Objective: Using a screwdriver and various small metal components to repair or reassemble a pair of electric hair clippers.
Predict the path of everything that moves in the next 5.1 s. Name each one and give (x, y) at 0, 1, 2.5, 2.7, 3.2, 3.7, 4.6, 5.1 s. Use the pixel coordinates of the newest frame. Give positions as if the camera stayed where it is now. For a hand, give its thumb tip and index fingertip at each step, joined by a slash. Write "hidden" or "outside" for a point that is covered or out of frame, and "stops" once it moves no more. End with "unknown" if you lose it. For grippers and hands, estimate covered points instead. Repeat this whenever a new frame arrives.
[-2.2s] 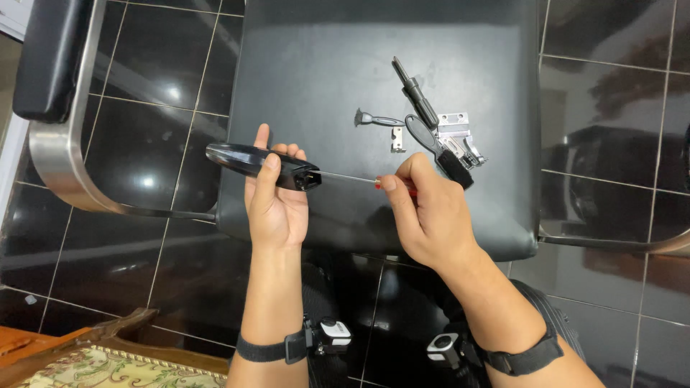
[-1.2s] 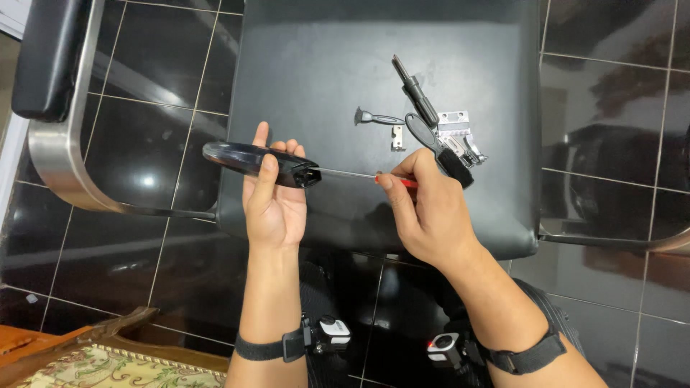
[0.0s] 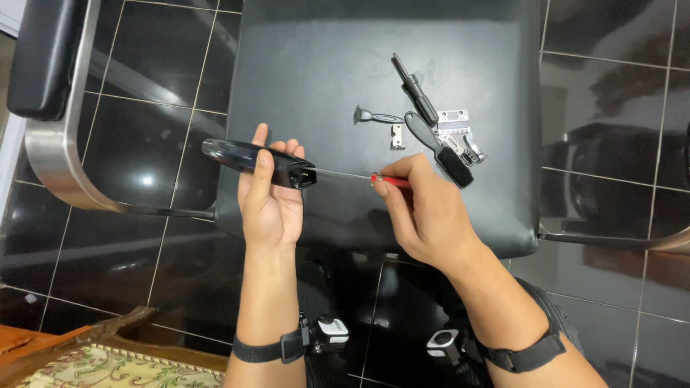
black hair clipper body: (259, 163) (259, 163) (305, 170) (311, 170) (320, 171) (313, 169) (363, 178) (380, 180)
red-handled screwdriver: (373, 178) (374, 178) (350, 167) (318, 170) stops
small notched metal plate: (397, 136) (397, 136) (397, 136) (397, 136) (383, 155) (378, 168) (418, 142) (412, 143)
left hand: (261, 153)/(263, 127) (258, 153)/(262, 125) (279, 158)/(311, 137) (292, 165)/(313, 151) (302, 165)/(326, 162) (291, 160)/(334, 165) (379, 213)/(367, 148) (389, 210)/(383, 167)
right hand: (380, 182)/(391, 175) (382, 181)/(390, 175) (367, 197)/(356, 172) (411, 170)/(405, 151) (389, 171)/(392, 165) (391, 173)/(394, 161) (421, 140)/(411, 146) (415, 144)/(401, 139)

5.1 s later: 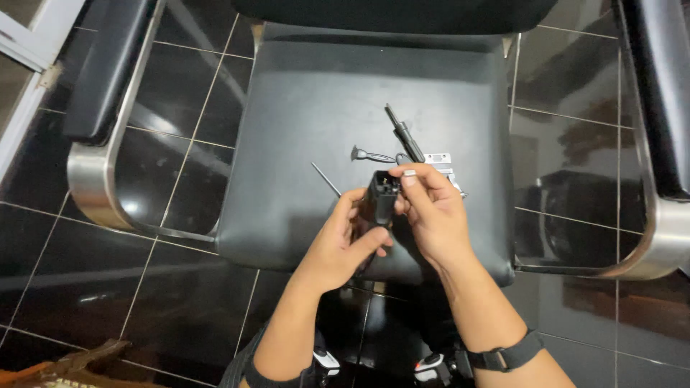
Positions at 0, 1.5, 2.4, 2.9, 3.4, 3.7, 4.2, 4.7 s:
black hair clipper body: (377, 207) (349, 207) (343, 214) (342, 217) (343, 218) (345, 218) stops
small notched metal plate: (409, 175) (354, 216) (349, 223) stops
left hand: (385, 234)/(380, 195) (357, 221)/(347, 177) (353, 233)/(341, 189) (339, 236)/(344, 191) (335, 236)/(345, 192) (340, 234)/(348, 193) (345, 232)/(346, 191) (335, 232)/(352, 201)
right hand: (409, 176)/(397, 171) (367, 219)/(370, 205) (364, 225)/(368, 216) (361, 227)/(365, 218) (366, 226)/(369, 217) (366, 228)/(374, 217) (364, 227)/(373, 219) (362, 231)/(369, 215)

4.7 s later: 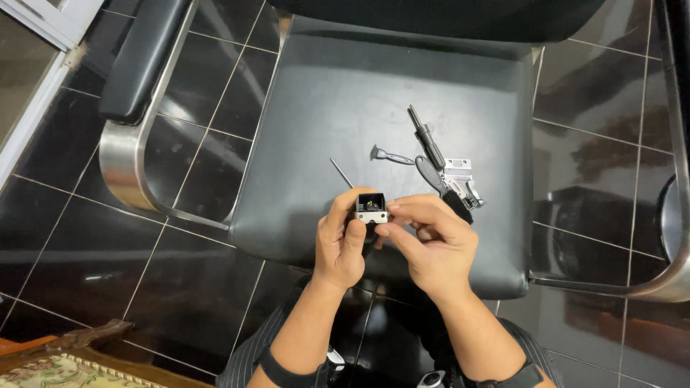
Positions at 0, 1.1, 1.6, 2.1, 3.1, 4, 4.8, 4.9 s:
black hair clipper body: (369, 217) (367, 216) (351, 227) stops
small notched metal plate: (372, 217) (369, 211) (344, 189) (343, 186) (342, 184) (343, 183) (349, 185) (349, 186)
small chrome lever: (474, 192) (474, 192) (472, 193) (471, 195) (474, 195) (477, 189) (484, 187) (490, 184)
left hand: (359, 224)/(374, 195) (373, 214)/(374, 195) (346, 196)/(361, 194) (345, 189)/(360, 195) (347, 187)/(360, 193) (347, 187)/(361, 194) (356, 192)/(364, 196) (365, 196)/(366, 197)
right hand: (382, 226)/(391, 211) (389, 224)/(390, 207) (458, 191)/(460, 183) (474, 201)/(484, 193) (466, 213)/(467, 193) (477, 200)/(486, 193) (483, 198)/(485, 193) (491, 194)/(497, 190)

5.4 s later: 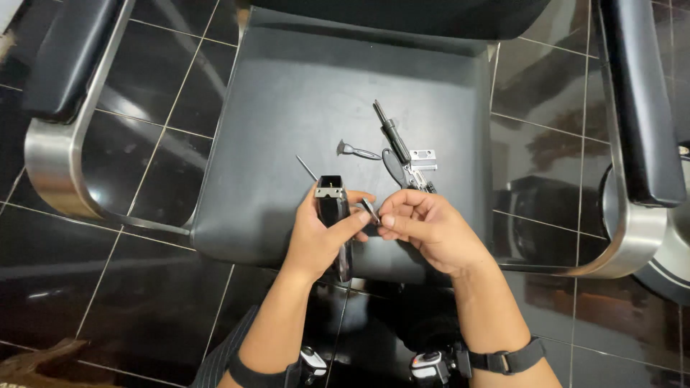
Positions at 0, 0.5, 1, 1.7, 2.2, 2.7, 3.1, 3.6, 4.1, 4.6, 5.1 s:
small notched metal plate: (329, 193) (326, 200) (324, 206) (321, 193) (332, 193) (326, 195) (327, 200) (337, 202) (341, 208) (339, 207) (330, 202)
small chrome lever: (371, 210) (366, 211) (364, 212) (359, 198) (376, 214) (375, 214) (370, 211) (363, 218) (355, 221) stops
left hand: (364, 213)/(353, 194) (364, 216)/(347, 194) (363, 214)/(344, 195) (358, 206)/(341, 191) (365, 219)/(350, 197) (361, 215)/(344, 195) (359, 218)/(349, 197) (364, 223)/(349, 203) (372, 223)/(357, 204) (361, 221)/(355, 205) (347, 208)/(350, 201)
right hand: (389, 219)/(386, 214) (389, 208)/(384, 204) (386, 212)/(382, 204) (369, 215)/(371, 207) (370, 231)/(373, 209) (373, 220)/(378, 209) (374, 215)/(381, 209) (370, 226)/(372, 219) (365, 228)/(365, 221) (363, 222)/(363, 218) (370, 204)/(363, 200)

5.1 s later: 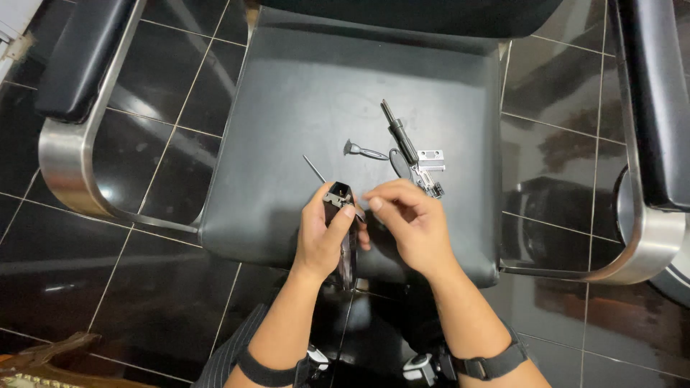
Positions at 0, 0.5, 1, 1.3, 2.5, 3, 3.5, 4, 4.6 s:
small notched metal plate: (335, 200) (349, 202) (350, 203) (346, 201) (339, 196) stops
black-handled screwdriver: (401, 136) (402, 133) (406, 139) (431, 141) (401, 206) (394, 210) (395, 203) (398, 208) (401, 205)
left hand: (352, 207)/(355, 200) (363, 208)/(366, 213) (364, 210)/(367, 215) (358, 206)/(363, 213) (343, 199)/(356, 204) stops
right hand: (375, 203)/(368, 199) (404, 174)/(410, 145) (422, 160)/(425, 146) (465, 151)/(465, 138) (446, 215)/(441, 197) (422, 221)/(418, 200) (409, 204)/(417, 184) (402, 206)/(418, 196) (412, 200)/(424, 193)

